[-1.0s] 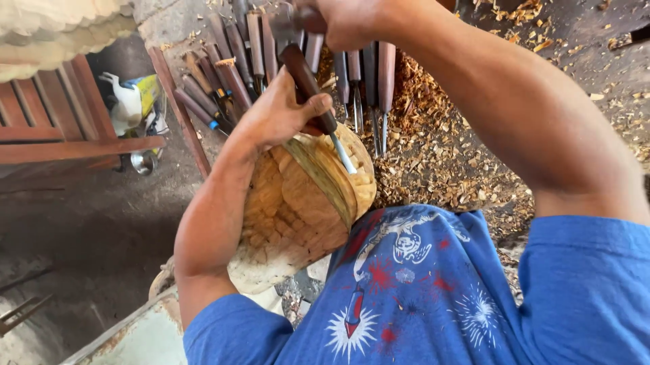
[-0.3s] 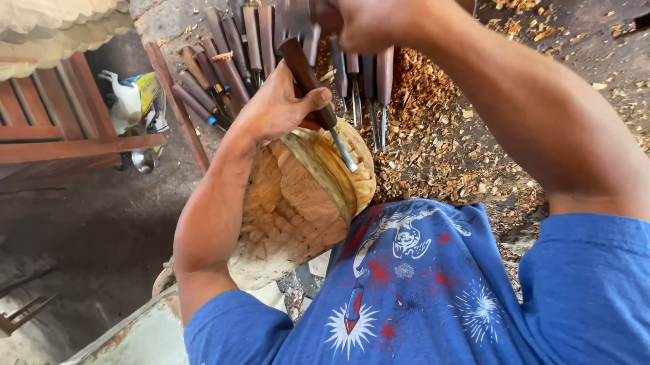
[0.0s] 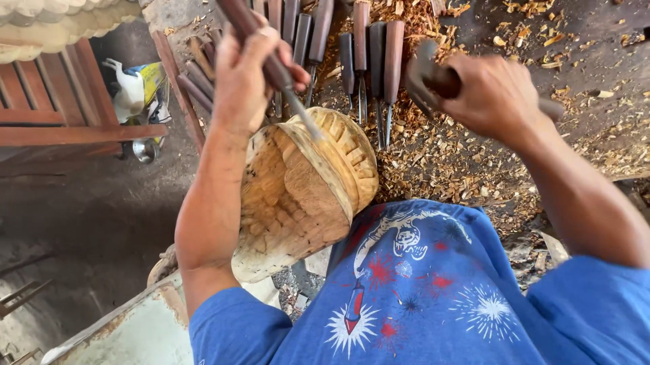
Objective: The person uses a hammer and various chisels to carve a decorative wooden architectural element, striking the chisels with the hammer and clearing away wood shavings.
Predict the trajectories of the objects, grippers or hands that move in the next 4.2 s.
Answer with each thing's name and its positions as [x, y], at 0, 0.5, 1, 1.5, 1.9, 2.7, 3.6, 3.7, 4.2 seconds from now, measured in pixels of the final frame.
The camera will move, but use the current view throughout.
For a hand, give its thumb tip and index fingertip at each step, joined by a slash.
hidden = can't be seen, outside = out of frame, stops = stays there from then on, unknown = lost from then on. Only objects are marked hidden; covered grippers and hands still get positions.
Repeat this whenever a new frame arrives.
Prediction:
claw hammer with dark wooden handle: [477, 89] [527, 142] [527, 142] [527, 142] [506, 163] [496, 239] [505, 261] [500, 238] [529, 256]
chisel with dark brown wooden handle: [269, 63] [259, 68] [236, 62] [248, 87] [431, 236] [395, 237] [391, 233] [388, 230] [385, 225]
left hand: [272, 34]/[270, 30] [242, 31]/[245, 17] [214, 33]/[214, 11] [269, 77]/[247, 60] [462, 268]/[473, 237] [429, 269]/[405, 263] [424, 256]/[396, 250] [421, 255]/[392, 248] [421, 248]/[396, 242]
right hand: [440, 93]/[456, 92] [371, 186]/[365, 169] [376, 192]/[377, 181] [453, 146]/[468, 120] [473, 161]/[492, 138] [464, 244]/[466, 241] [461, 243]/[460, 252] [463, 238]/[459, 245] [472, 245]/[483, 258]

